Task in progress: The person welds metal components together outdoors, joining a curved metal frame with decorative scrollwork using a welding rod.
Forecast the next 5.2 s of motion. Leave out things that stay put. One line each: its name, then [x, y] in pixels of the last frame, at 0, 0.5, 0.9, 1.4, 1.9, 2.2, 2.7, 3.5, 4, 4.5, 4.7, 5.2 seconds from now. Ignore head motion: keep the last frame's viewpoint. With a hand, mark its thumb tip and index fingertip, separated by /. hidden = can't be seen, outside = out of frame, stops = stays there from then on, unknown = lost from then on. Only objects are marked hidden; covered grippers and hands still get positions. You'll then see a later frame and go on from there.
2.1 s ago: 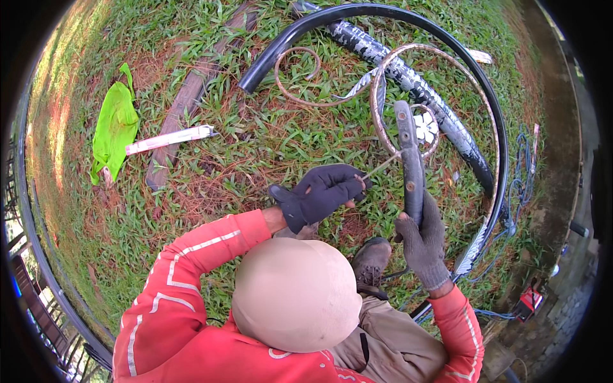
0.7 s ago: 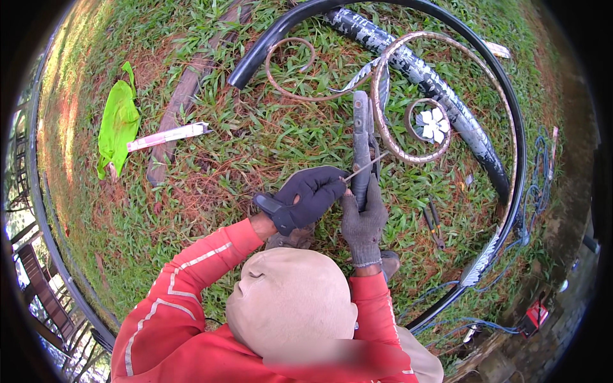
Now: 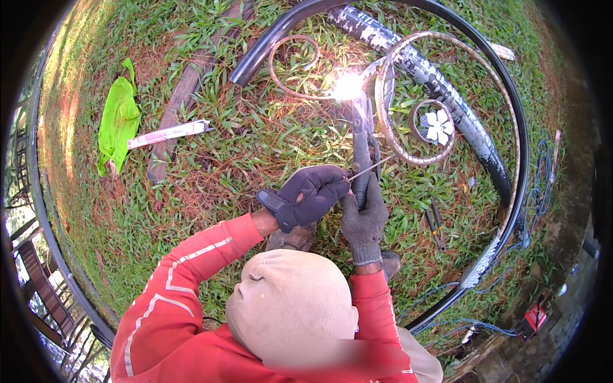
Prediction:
welding electrode holder: [361, 148] [362, 149] [363, 150] [363, 145] [361, 146] [360, 146] [360, 146] [365, 145] [366, 145] [429, 149] [490, 156] [506, 203]
thin welding rod: [356, 175] [356, 175] [357, 174] [357, 175] [355, 176] [355, 176] [356, 175] [357, 175] [357, 175] [343, 163] [324, 140] [343, 131]
left hand: [343, 187]/[347, 189] [343, 185]/[348, 182] [344, 186]/[349, 181] [344, 186]/[349, 183] [342, 187]/[347, 181] [341, 187]/[347, 179] [342, 186]/[349, 180] [343, 186]/[348, 180] [344, 185]/[350, 181] [334, 177]/[340, 174] [315, 149]/[317, 148] [333, 139]/[335, 133]

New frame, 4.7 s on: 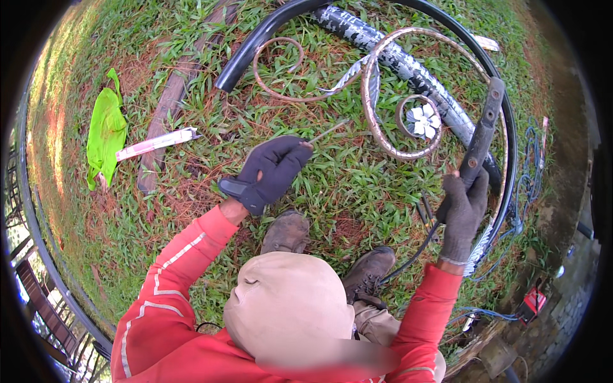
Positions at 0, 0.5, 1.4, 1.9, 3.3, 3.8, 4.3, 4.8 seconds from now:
welding electrode holder: [478, 148] [497, 193] [447, 227] [444, 221] [427, 219] [416, 228] [418, 226] [420, 225]
thin welding rod: [313, 141] [332, 132] [387, 172] [380, 171] [390, 188] [376, 210] [380, 181] [381, 196]
left hand: [305, 151]/[307, 149] [322, 140]/[324, 133] [374, 173]/[386, 163] [366, 171]/[380, 163] [375, 183]/[379, 178] [367, 210]/[361, 212] [366, 180]/[369, 173] [368, 196]/[372, 190]
right hand: [453, 173]/[461, 166] [501, 230]/[521, 205] [466, 244]/[486, 220] [463, 243]/[485, 213] [450, 240]/[474, 208] [443, 243]/[461, 209] [440, 242]/[458, 212] [443, 242]/[465, 213]

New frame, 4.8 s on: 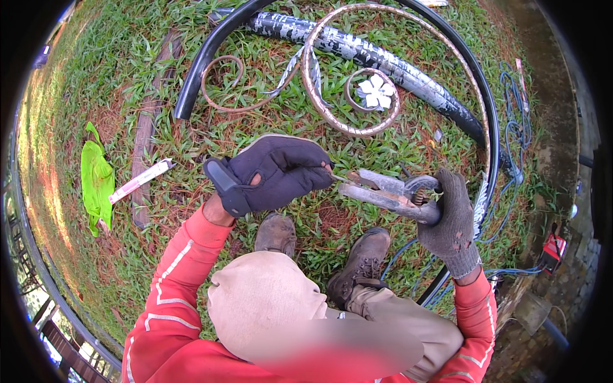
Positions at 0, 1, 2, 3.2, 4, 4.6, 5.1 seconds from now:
welding electrode holder: [395, 196] [459, 187] [484, 173] [445, 178] [440, 176] stops
thin welding rod: [334, 176] [376, 112] [424, 92] [369, 111] [362, 109] stops
left hand: [321, 179]/[324, 172] [277, 178]/[266, 189] [308, 74]/[314, 71] [412, 249]/[435, 209] [421, 249]/[448, 215] [425, 253]/[453, 220] [428, 258]/[453, 216]
right hand: [425, 208]/[439, 171] [466, 244]/[483, 215] [481, 232]/[496, 210] [460, 232]/[473, 202] [452, 229]/[467, 197] stops

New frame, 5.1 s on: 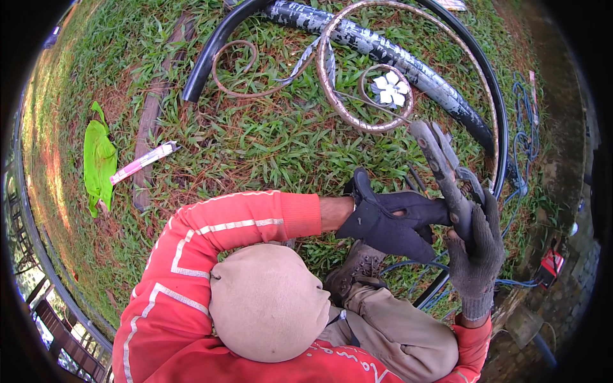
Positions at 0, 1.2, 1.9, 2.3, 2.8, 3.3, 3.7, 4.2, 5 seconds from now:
left hand: [431, 261]/[459, 220] [422, 270]/[451, 231] [421, 270]/[452, 226] [422, 268]/[455, 228] [422, 266]/[459, 229] [422, 267]/[460, 230] [421, 266]/[457, 228] [423, 264]/[460, 228] [421, 265]/[449, 226]

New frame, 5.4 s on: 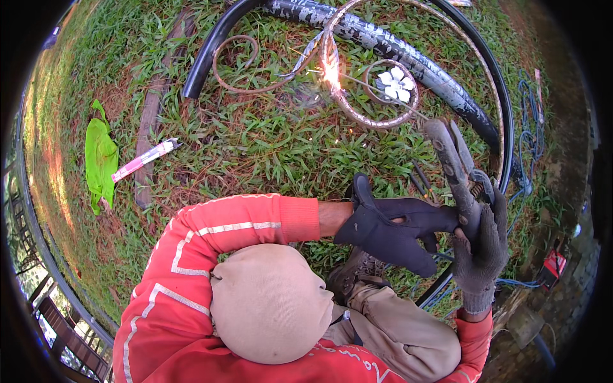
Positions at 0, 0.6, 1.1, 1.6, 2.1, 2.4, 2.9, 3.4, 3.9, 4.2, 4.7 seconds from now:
welding electrode holder: [458, 178] [452, 177] [451, 176] [450, 177] [455, 175] [455, 175] [455, 177] [521, 158] [503, 138] [504, 154] [534, 182]
thin welding rod: [383, 94] [377, 99] [375, 98] [385, 103] [381, 98] [379, 98] [381, 100] [474, 52] [443, 22] [437, 32] [473, 41]
left hand: [428, 272]/[462, 228] [428, 269]/[467, 229] [426, 267]/[463, 229] [425, 267]/[457, 228] [428, 267]/[467, 228] [426, 266]/[465, 228] [429, 267]/[466, 229] [383, 227]/[399, 190] [238, 158]/[242, 152] [184, 141]/[181, 125] [179, 142]/[174, 133]
right hand: [464, 226]/[479, 200] [462, 226]/[477, 199] [461, 226]/[477, 199] [460, 224]/[475, 197] [463, 226]/[480, 199] [463, 225]/[478, 199] [463, 226]/[477, 198] [501, 212]/[510, 191] [492, 175]/[495, 160] [486, 209]/[502, 185] [502, 254]/[526, 225]

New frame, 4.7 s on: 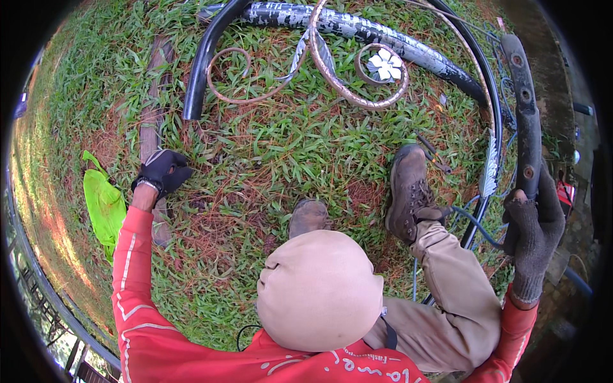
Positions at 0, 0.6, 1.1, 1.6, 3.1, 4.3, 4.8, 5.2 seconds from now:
welding electrode holder: [528, 120] [470, 58] [446, 56] [437, 28] [432, 35] [431, 34] [434, 28] [431, 32]
thin welding rod: [450, 14] [366, 1] [357, 18] [351, 11] [348, 19] [348, 19] [351, 9] [350, 15]
curved black metal frame with scrollwork: [432, 3] [432, 3] outside outside stops
left hand: [187, 168]/[179, 161] [185, 105]/[178, 109] [189, 122]/[188, 125] [187, 123]/[188, 127] stops
right hand: [520, 185]/[531, 157] [496, 113]/[500, 81] [472, 95]/[473, 68] [465, 55]/[464, 34] [461, 61]/[458, 41] stops

